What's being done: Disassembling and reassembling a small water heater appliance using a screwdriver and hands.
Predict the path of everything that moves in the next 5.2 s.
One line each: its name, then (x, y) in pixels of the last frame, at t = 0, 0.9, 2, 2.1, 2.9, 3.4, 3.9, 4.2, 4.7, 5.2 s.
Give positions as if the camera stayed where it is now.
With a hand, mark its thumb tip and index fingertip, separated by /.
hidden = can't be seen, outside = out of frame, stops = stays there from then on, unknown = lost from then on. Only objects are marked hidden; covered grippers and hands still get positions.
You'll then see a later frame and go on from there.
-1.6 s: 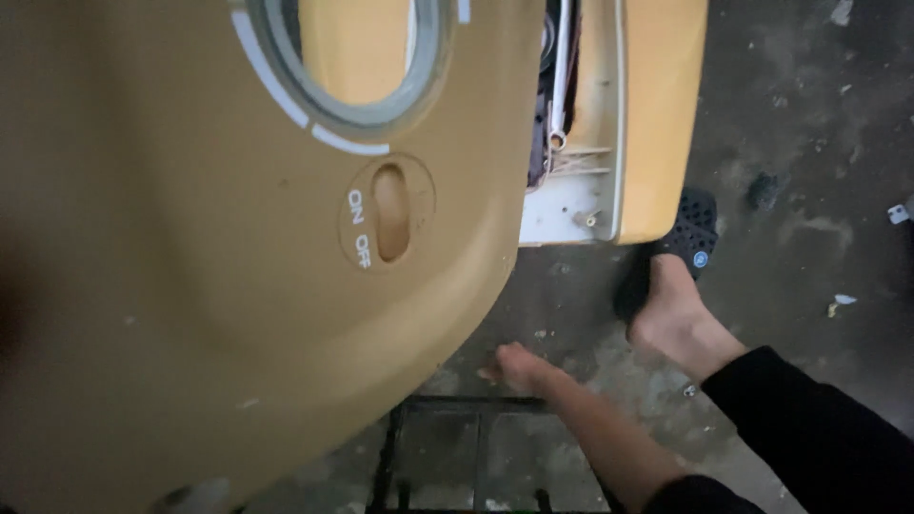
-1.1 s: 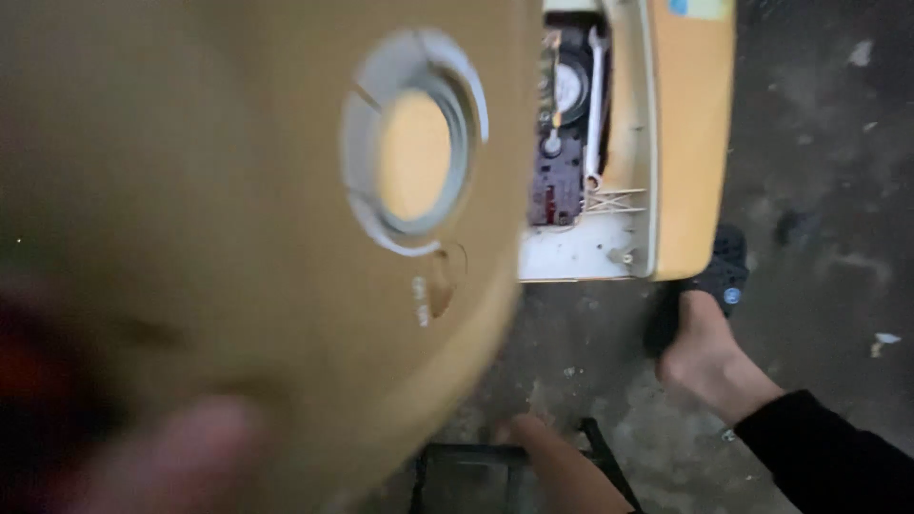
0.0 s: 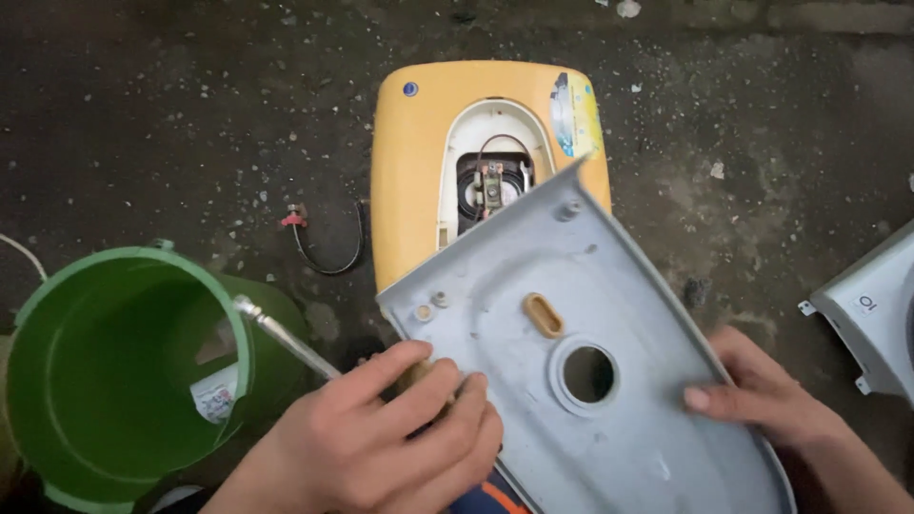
tan plastic cover panel with grey underside: (600, 400) (577, 350) (609, 172) (603, 179) (621, 179) (649, 172) (631, 177) (594, 164) (322, 14) outside
blue and orange screwdriver: (407, 435) (432, 291) (452, 161) (450, 161) (487, 259) (523, 301) (494, 261) (399, 185) (114, 107) (139, 74)
round tan control knob: (416, 378) hidden hidden hidden hidden hidden hidden hidden (220, 170) (227, 133)
left hand: (483, 427)/(483, 421) (394, 272)/(434, 246) (471, 194)/(464, 160) (473, 194)/(469, 169) (449, 256)/(524, 212) (545, 235)/(561, 224) (500, 236)/(551, 210) (468, 207)/(442, 233) (222, 83)/(214, 112) (231, 44)/(230, 64)
right hand: (701, 396)/(705, 377) (669, 389)/(689, 390) (668, 169)/(657, 196) (664, 167)/(651, 196) (697, 149)/(641, 173) (711, 153)/(654, 166) (771, 102)/(671, 151) (734, 174)/(692, 152) (524, 210)/(539, 216) (520, 209)/(535, 209)

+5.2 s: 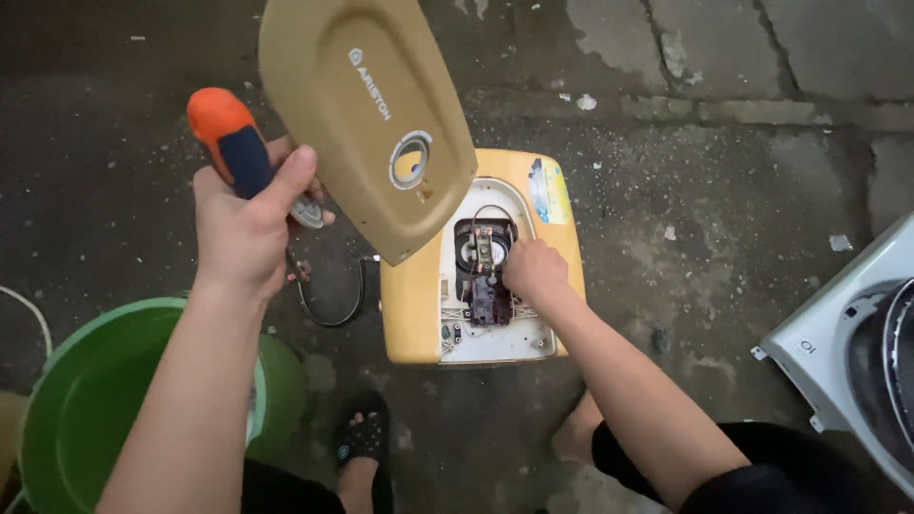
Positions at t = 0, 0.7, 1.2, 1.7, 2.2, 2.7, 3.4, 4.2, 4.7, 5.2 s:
tan plastic cover panel with grey underside: (374, 111) (341, 107) (361, 126) (460, 201) (505, 286) (498, 270) (498, 270) (497, 268) (496, 267) (491, 246)
blue and orange screwdriver: (250, 171) (226, 185) (269, 182) (342, 197) (402, 241) (429, 221) (447, 236) (459, 313) (461, 327) (451, 302)
small silver wrench: (513, 243) (343, 391) (340, 369) (337, 352) stops
round tan control knob: (304, 211) (286, 219) (335, 232) (376, 243) (421, 270) hidden hidden hidden hidden hidden
left hand: (316, 151)/(312, 164) (282, 155)/(280, 153) (320, 168)/(296, 209) (395, 193)/(383, 208) (441, 243)/(436, 261) (441, 242)/(430, 250) (447, 248)/(455, 239) (451, 319)/(452, 278) (460, 345)/(456, 284) (458, 320)/(451, 271)
right hand: (510, 268)/(522, 268) (352, 392)/(356, 403) (321, 362)/(336, 378) (557, 378)/(599, 379) (541, 287)/(555, 334) (527, 284)/(555, 319) (503, 368)/(508, 331) (493, 364)/(515, 335) (487, 363)/(518, 338) (490, 346)/(509, 311)

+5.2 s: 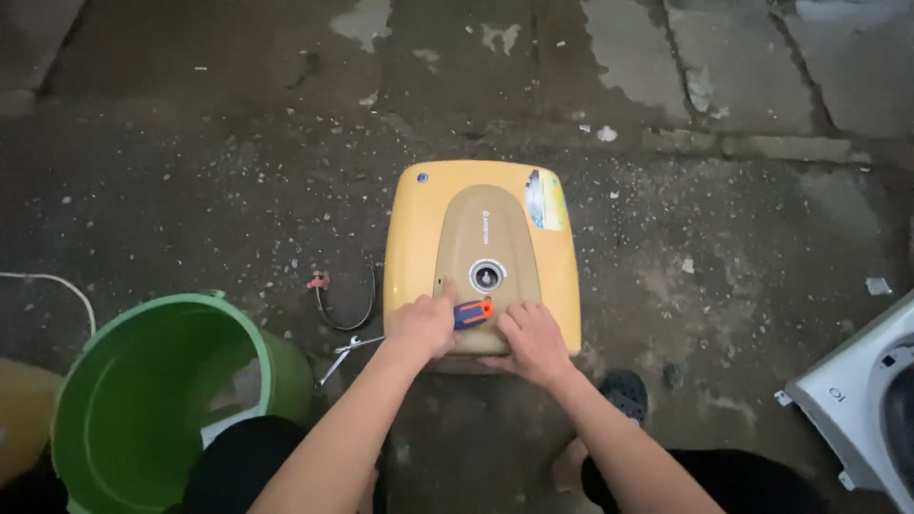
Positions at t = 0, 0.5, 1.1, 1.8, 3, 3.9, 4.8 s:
blue and orange screwdriver: (446, 320) (451, 324) (459, 320) (483, 291) (481, 234) (483, 245) (514, 255)
small screw: hidden hidden hidden hidden (518, 235) hidden (537, 329)
left hand: (449, 337)/(448, 290) (452, 337)/(452, 285) (447, 325)/(451, 310) (488, 311)/(477, 281) (520, 244)/(513, 240) (502, 257)/(487, 269) (557, 269)/(504, 207)
right hand: (487, 368)/(506, 334) (483, 369)/(500, 329) (513, 271)/(498, 276) (562, 206)/(558, 203) (522, 234)/(511, 235) (572, 246)/(571, 253) (541, 333)/(542, 330)

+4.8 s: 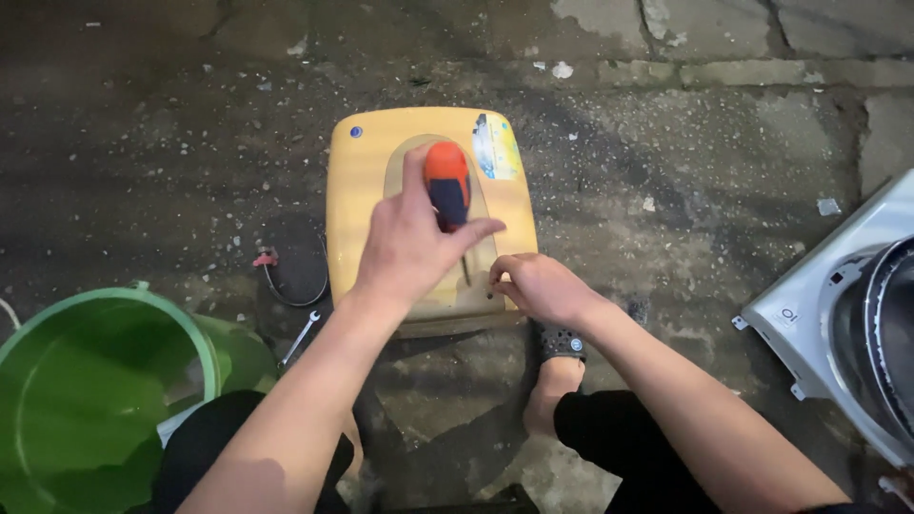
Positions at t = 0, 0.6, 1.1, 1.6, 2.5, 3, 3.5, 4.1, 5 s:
blue and orange screwdriver: (451, 208) (474, 223) (488, 227) (462, 213) (458, 212) (482, 228) (534, 274) (522, 260) (511, 250)
left hand: (499, 220)/(436, 155) (509, 243)/(461, 152) (520, 248)/(490, 162) (500, 223)/(437, 136) (504, 232)/(436, 145) (523, 252)/(481, 172) (560, 295)/(563, 244) (545, 261)/(552, 237) (544, 254)/(552, 218)
right hand: (497, 287)/(499, 283) (494, 293)/(505, 285) (494, 288)/(506, 283) (494, 282)/(495, 281) (499, 278)/(498, 283) (497, 290)/(494, 282) (492, 296)/(492, 283) (488, 301)/(483, 276) (502, 279)/(510, 242)

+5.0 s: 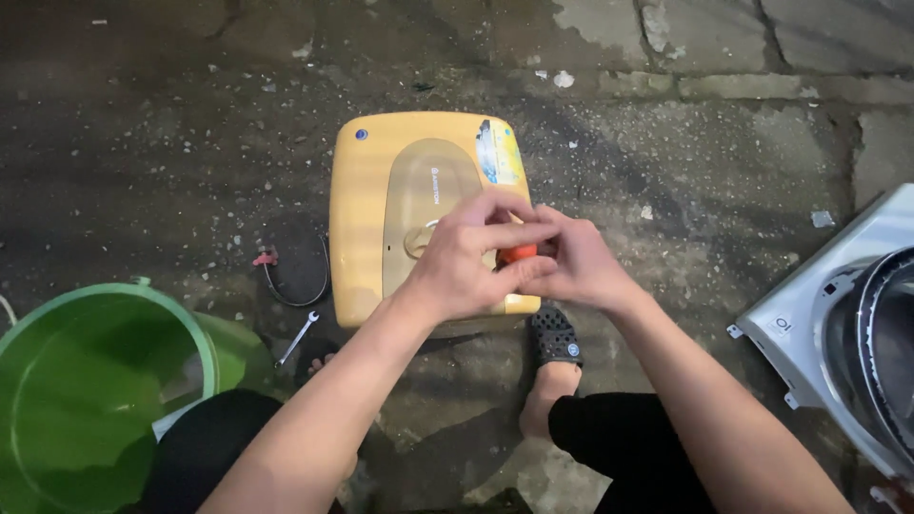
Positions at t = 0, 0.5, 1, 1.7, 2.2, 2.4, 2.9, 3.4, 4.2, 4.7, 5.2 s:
blue and orange screwdriver: (516, 253) (523, 251) (528, 248) (526, 259) (523, 268) (520, 272) (536, 270) (533, 274) (510, 268) (502, 258) (497, 250)
left hand: (548, 258)/(556, 222) (544, 260)/(559, 229) (545, 257)/(563, 233) (539, 272)/(563, 242) (536, 277)/(556, 252) (539, 280)/(565, 252) (554, 279)/(571, 251) (553, 284)/(574, 256) (527, 276)/(542, 251) (522, 275)/(533, 236) (512, 273)/(526, 218)
right hand: (505, 282)/(513, 245) (510, 279)/(514, 254) (535, 283)/(527, 243) (507, 295)/(510, 255) (512, 299)/(506, 263) (506, 295)/(504, 261) (481, 309)/(480, 271) (489, 308)/(492, 272) (466, 325)/(493, 282) (465, 323)/(496, 283) (494, 317)/(507, 294)

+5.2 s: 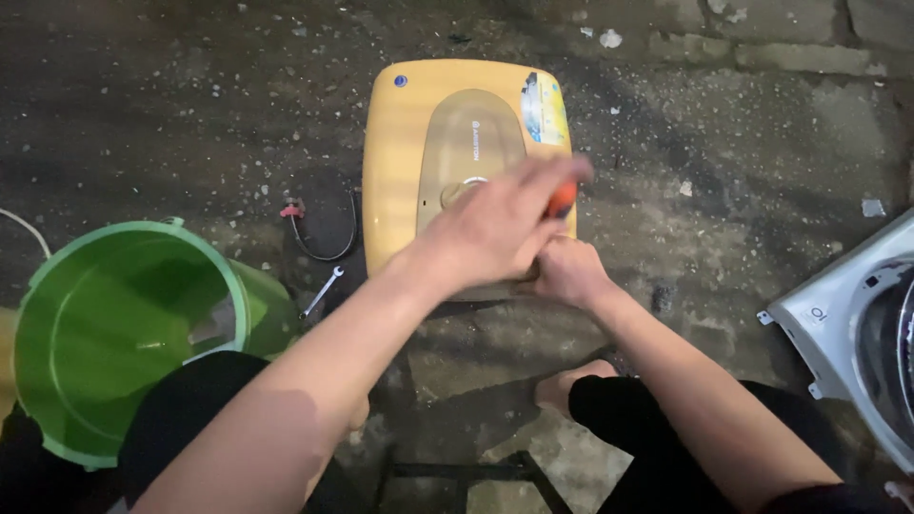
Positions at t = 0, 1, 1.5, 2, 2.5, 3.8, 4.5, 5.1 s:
blue and orange screwdriver: (554, 206) (371, 279) (442, 271) (446, 273) (404, 264) (395, 276) (384, 276) (385, 240)
left hand: (566, 231)/(590, 172) (442, 273)/(464, 228) (515, 269)/(530, 242) (518, 269)/(518, 270) (479, 250)/(470, 240) (474, 295)/(472, 248) (447, 289)/(468, 249) (439, 277)/(466, 237)
right hand: (527, 283)/(542, 261) (527, 294)/(531, 254) (529, 286)/(538, 257) (531, 281)/(537, 259) (525, 293)/(543, 255) (516, 295)/(525, 211) (509, 291)/(522, 235) (513, 290)/(505, 238)

